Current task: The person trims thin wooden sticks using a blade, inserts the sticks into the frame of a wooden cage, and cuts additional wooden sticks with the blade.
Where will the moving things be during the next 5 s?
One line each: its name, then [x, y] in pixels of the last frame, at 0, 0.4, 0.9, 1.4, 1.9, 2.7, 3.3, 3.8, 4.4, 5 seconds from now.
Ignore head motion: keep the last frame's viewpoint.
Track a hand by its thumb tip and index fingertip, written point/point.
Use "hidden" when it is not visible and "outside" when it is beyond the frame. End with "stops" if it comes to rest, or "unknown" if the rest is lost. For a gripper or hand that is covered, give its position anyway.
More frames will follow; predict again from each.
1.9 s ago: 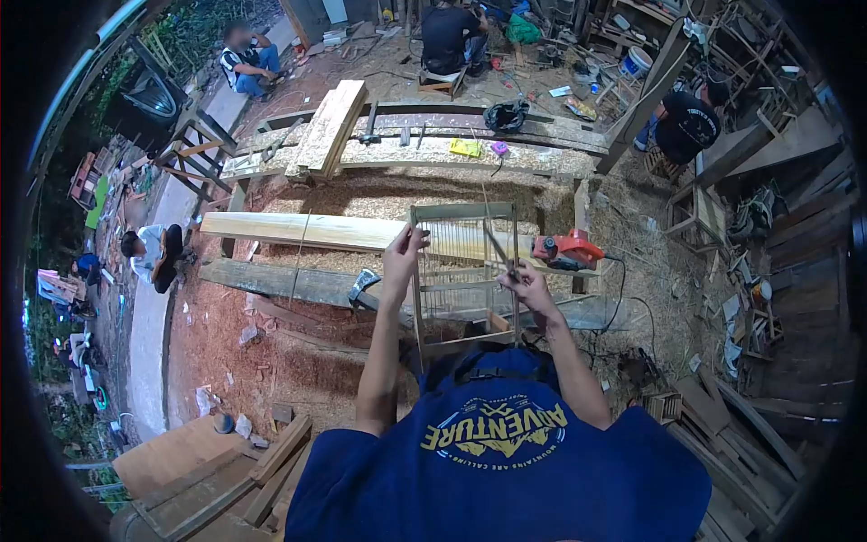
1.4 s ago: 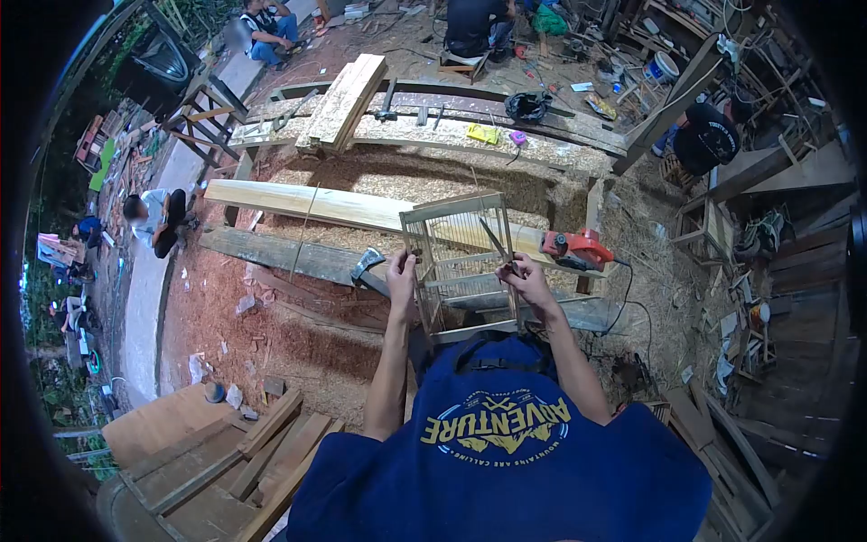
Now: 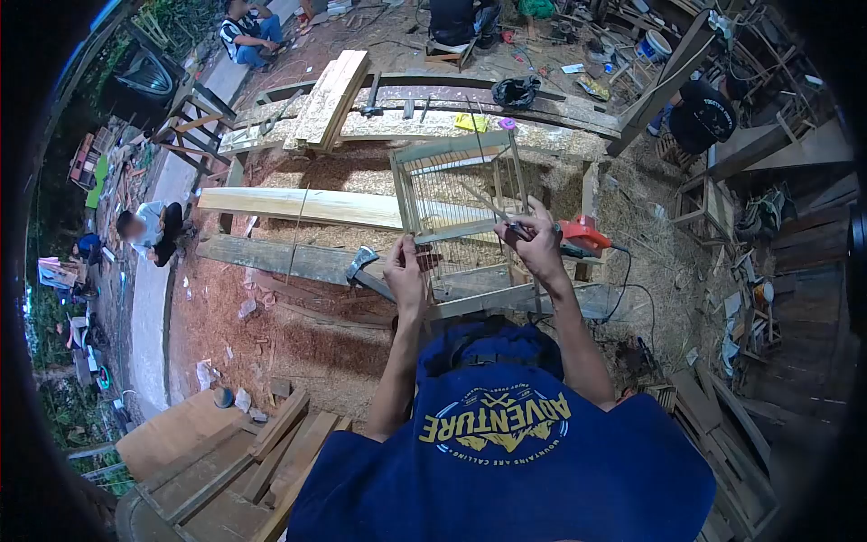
wooden cage frame: [465, 221] [468, 186] [465, 179] [472, 181] [473, 180] [478, 199] [481, 225] [477, 211] [479, 234] [483, 244]
knife with dark handle: [496, 211] [494, 215] [484, 214] [486, 225] [485, 225] [581, 156] [548, 175] [531, 210] [520, 253] [496, 247]
thin wooden stick: [485, 169] [490, 168] [484, 166] [481, 175] [483, 177] [570, 165] [547, 165] [530, 194] [524, 240] [502, 235]
left hand: [406, 236]/[419, 235] [404, 204]/[421, 197] [403, 195]/[418, 190] [409, 195]/[427, 189] [409, 197]/[426, 190] [412, 222]/[425, 212] [431, 251]/[429, 261] [427, 214]/[435, 231] [442, 270]/[443, 274] [421, 272]/[416, 266]
right hand: [497, 230]/[509, 223] [502, 231]/[513, 223] [493, 233]/[502, 227] [492, 244]/[501, 236] [491, 246]/[500, 238] [570, 177]/[566, 182] [536, 199]/[531, 203] [521, 224]/[520, 226] [516, 264]/[518, 269] [494, 269]/[500, 263]

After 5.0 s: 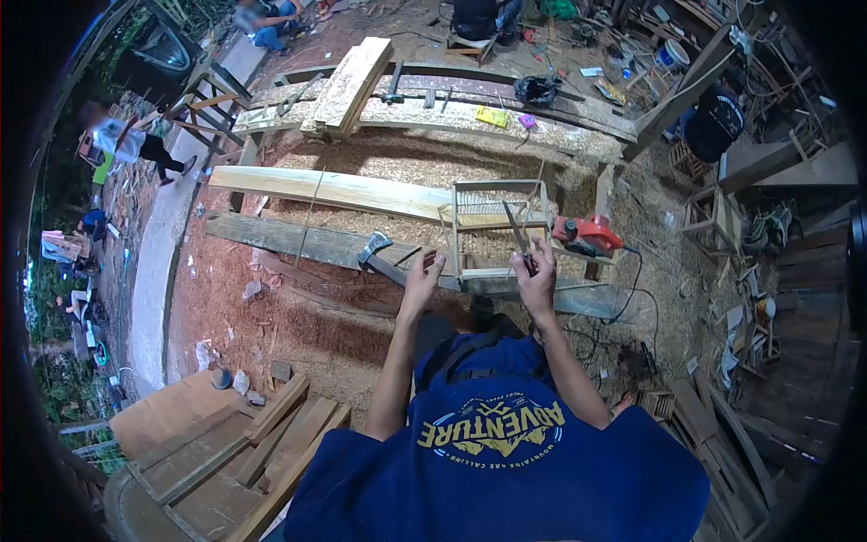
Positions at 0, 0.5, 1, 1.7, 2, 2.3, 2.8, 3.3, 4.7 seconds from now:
knife with dark handle: [519, 236] [388, 245] [339, 243] [253, 292] [259, 279] [268, 263] [236, 299] [322, 230] [261, 284]
thin wooden stick: [526, 225] [380, 212] [304, 229] [275, 246] [252, 243] [250, 239] [251, 249] [249, 283] [244, 249]
left hand: [442, 257]/[435, 251] [378, 240]/[395, 238] [301, 241]/[308, 243] [255, 290]/[264, 276] [239, 295]/[248, 283] [237, 285]/[245, 275] [233, 297]/[244, 281] [232, 316]/[242, 303] [235, 293]/[242, 277]
right hand: [516, 257]/[522, 253] [391, 269]/[386, 262] [339, 265]/[348, 258] [260, 304]/[264, 286] [267, 287]/[269, 273] [273, 269]/[279, 260] [240, 309]/[251, 292] [318, 243]/[334, 242] [264, 294]/[277, 282]

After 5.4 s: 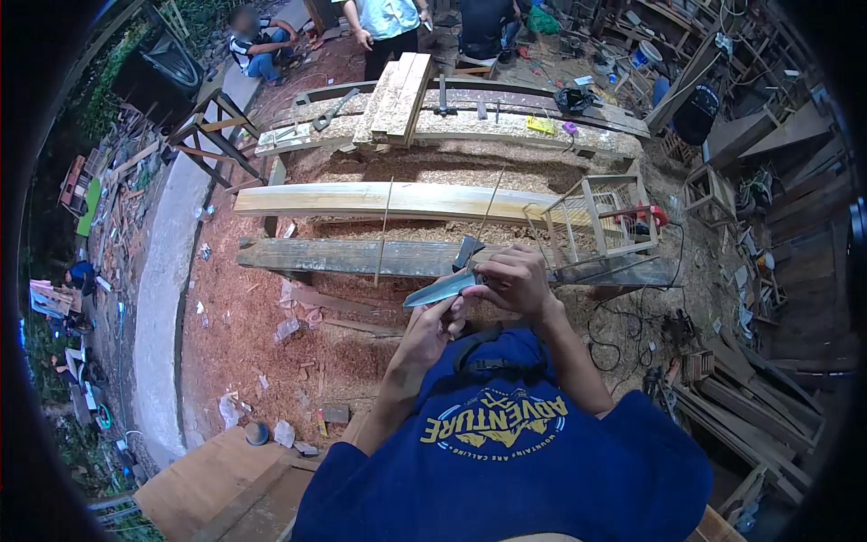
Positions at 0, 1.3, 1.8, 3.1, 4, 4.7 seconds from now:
knife with dark handle: [451, 286] [475, 265] [483, 239] [536, 191] [505, 225] [537, 203]
thin wooden stick: [482, 228] [433, 265] [441, 215] [427, 272] [459, 264] [447, 272]
left hand: [456, 292]/[464, 277] [433, 268]/[427, 247] [461, 245]/[467, 243] [416, 310]/[423, 295] [449, 300]/[451, 284] [435, 305]/[441, 290]
right hand: [469, 293]/[484, 275] [491, 276]/[490, 265] [476, 280]/[474, 286] [547, 205]/[555, 206] [516, 240]/[521, 232] [549, 214]/[555, 218]

